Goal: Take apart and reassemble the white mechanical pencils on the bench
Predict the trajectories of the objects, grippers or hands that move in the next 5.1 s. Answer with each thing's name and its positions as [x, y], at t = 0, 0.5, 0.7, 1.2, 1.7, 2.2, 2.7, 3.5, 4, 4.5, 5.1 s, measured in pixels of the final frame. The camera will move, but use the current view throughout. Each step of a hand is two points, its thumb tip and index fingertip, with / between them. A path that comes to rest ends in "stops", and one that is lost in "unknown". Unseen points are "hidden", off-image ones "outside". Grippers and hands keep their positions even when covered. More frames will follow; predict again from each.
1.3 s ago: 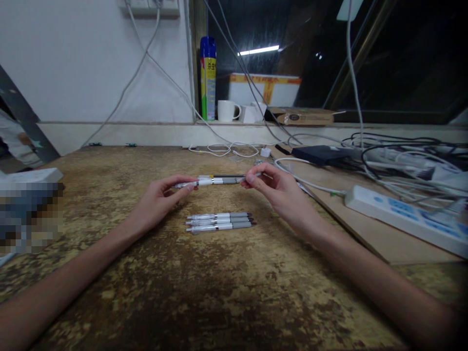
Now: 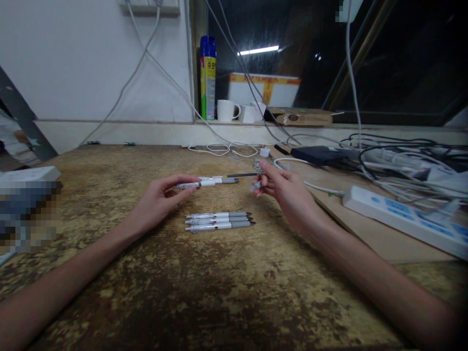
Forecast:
white mechanical pencil: [196, 184] [198, 186] [198, 187] [198, 188] [198, 185] [199, 182] [201, 186] [200, 185] [197, 183] [201, 183] [210, 191]
thin dark refill with yellow end: [235, 175] [231, 169] [229, 169] [228, 169] [238, 173] [243, 175] [227, 183] [223, 183] [220, 179] [220, 181] hidden
gray pencil grip section: [255, 186] [250, 179] [249, 177] [249, 175] [260, 184] [263, 185] [250, 179] [245, 179] [252, 173] [247, 176] [233, 188]
right hand: [265, 159]/[265, 186] [257, 165]/[253, 179] [254, 168]/[250, 175] [253, 168]/[250, 173] [266, 156]/[268, 185] [272, 154]/[273, 185] [242, 180]/[241, 186] [252, 170]/[247, 177] [253, 170]/[252, 169] [247, 175]/[247, 172] [233, 190]/[232, 186]

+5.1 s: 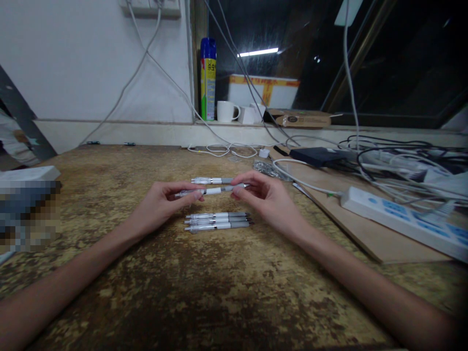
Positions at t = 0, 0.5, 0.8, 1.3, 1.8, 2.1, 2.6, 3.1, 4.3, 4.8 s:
white mechanical pencil: [209, 191] [210, 192] [211, 193] [211, 195] [211, 194] [211, 195] [212, 197] [209, 197] [277, 175] [280, 173]
gray pencil grip section: [233, 188] [232, 190] [232, 192] [233, 195] [233, 194] [233, 195] [234, 198] [234, 202] [262, 197] [261, 192]
left hand: [202, 197]/[207, 191] [203, 198]/[207, 192] [204, 198]/[207, 193] [204, 198]/[207, 194] [205, 198]/[208, 194] [205, 198]/[208, 194] [207, 201]/[210, 198] [203, 199]/[205, 197] [192, 180]/[197, 190] [193, 183]/[198, 192]
right hand: [232, 190]/[231, 186] [235, 187]/[230, 185] [234, 189]/[230, 187] [234, 189]/[228, 187] [235, 190]/[230, 188] [236, 187]/[229, 188] [234, 187]/[228, 191] [231, 190]/[222, 196] [296, 135]/[292, 151] [305, 135]/[303, 146]

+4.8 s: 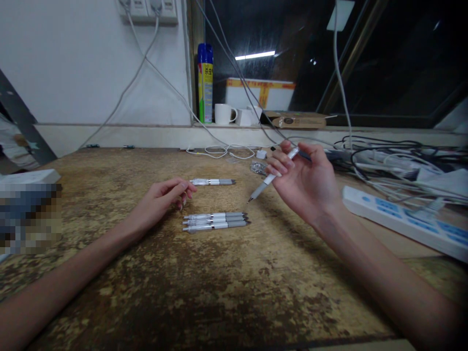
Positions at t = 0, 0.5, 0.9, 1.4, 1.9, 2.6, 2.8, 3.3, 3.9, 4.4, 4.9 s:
white mechanical pencil: [274, 174] [275, 173] [277, 172] [276, 172] [277, 172] [277, 172] [277, 172] [275, 173] [279, 167] [238, 183] [212, 192]
gray pencil grip section: [257, 192] [258, 191] [259, 189] [258, 189] [260, 189] [260, 189] [259, 190] [257, 190] [261, 187] [255, 192] [236, 196]
left hand: [190, 184]/[196, 193] [192, 186]/[197, 196] [192, 186]/[197, 195] [192, 186]/[198, 195] [192, 186]/[198, 195] [192, 186]/[198, 195] [193, 186]/[198, 196] [193, 186]/[198, 196] [195, 187]/[200, 196] [204, 200]/[207, 182] [198, 194]/[198, 189]
right hand: [296, 137]/[295, 147] [298, 136]/[296, 146] [303, 133]/[299, 146] [301, 134]/[298, 147] [303, 132]/[299, 146] [300, 136]/[297, 146] [301, 135]/[294, 149] [300, 136]/[294, 149] [298, 140]/[301, 145] [235, 186]/[232, 180] [233, 197]/[228, 195]

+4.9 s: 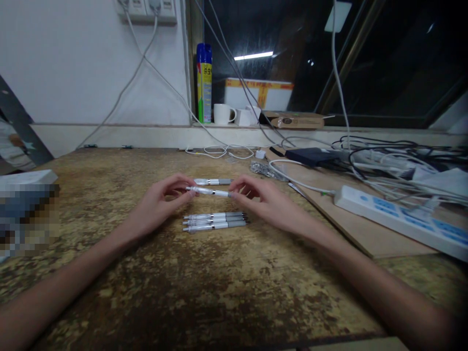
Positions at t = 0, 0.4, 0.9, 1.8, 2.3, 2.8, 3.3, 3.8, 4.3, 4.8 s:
white mechanical pencil: [212, 192] [215, 206] [215, 210] [214, 211] stops
gray pencil grip section: [236, 196] [234, 206] [233, 209] stops
left hand: [198, 194]/[198, 189] [195, 210]/[199, 207] [189, 214]/[196, 213] [190, 211]/[194, 213] [192, 208]/[196, 210] [192, 206]/[194, 209] [186, 198]/[188, 202] [179, 198]/[185, 204] stops
right hand: [233, 196]/[228, 195] [236, 207]/[233, 208] [238, 208]/[231, 209] [240, 207]/[232, 209] [239, 205]/[231, 208] [238, 203]/[233, 208] [247, 192]/[239, 194] [246, 191]/[237, 192] [236, 184]/[227, 184] [228, 185]/[224, 185]

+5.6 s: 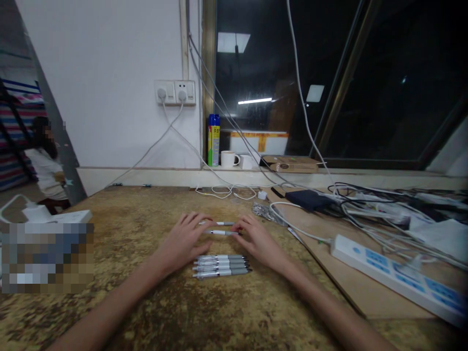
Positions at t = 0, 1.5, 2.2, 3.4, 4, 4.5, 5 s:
gray pencil grip section: [232, 233] [231, 234] [228, 230] [229, 232] [233, 232] [237, 226] [240, 222]
left hand: [211, 241]/[217, 227] [213, 235]/[212, 244] [215, 230]/[218, 234] [217, 234]/[220, 234] [216, 233]/[220, 234] [216, 230]/[214, 242] [217, 234]/[226, 227]
right hand: [234, 233]/[233, 234] [233, 238]/[230, 240] [228, 234]/[227, 231] [227, 237]/[227, 235] [226, 236]/[223, 233] [233, 233]/[228, 228] [234, 227]/[232, 223]

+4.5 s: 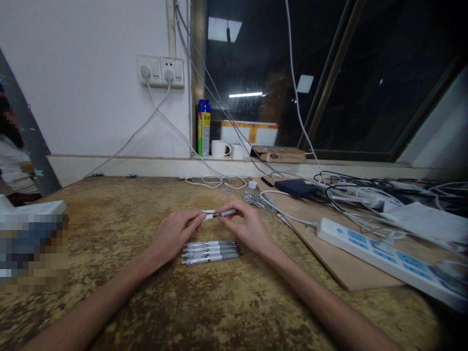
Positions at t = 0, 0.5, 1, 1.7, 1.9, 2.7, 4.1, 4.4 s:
white mechanical pencil: [206, 216] [202, 219] [198, 217] [198, 217] [199, 218] [190, 210] [192, 216] [192, 216]
gray pencil grip section: [227, 213] [230, 209] [233, 206] hidden hidden [237, 207] stops
thin dark refill with yellow end: [216, 215] [216, 214] [213, 212] [215, 214] [216, 215] [224, 198] stops
left hand: [205, 217]/[203, 230] [207, 221]/[216, 214] [202, 218]/[211, 214] [202, 220]/[212, 215] [203, 220]/[213, 215] [195, 212]/[200, 208] [195, 220]/[202, 214] [196, 219]/[202, 214]
right hand: [223, 219]/[218, 214] [224, 213]/[222, 209] [233, 205]/[229, 204] [223, 212]/[222, 220] [223, 213]/[222, 223] [240, 199]/[237, 207] stops

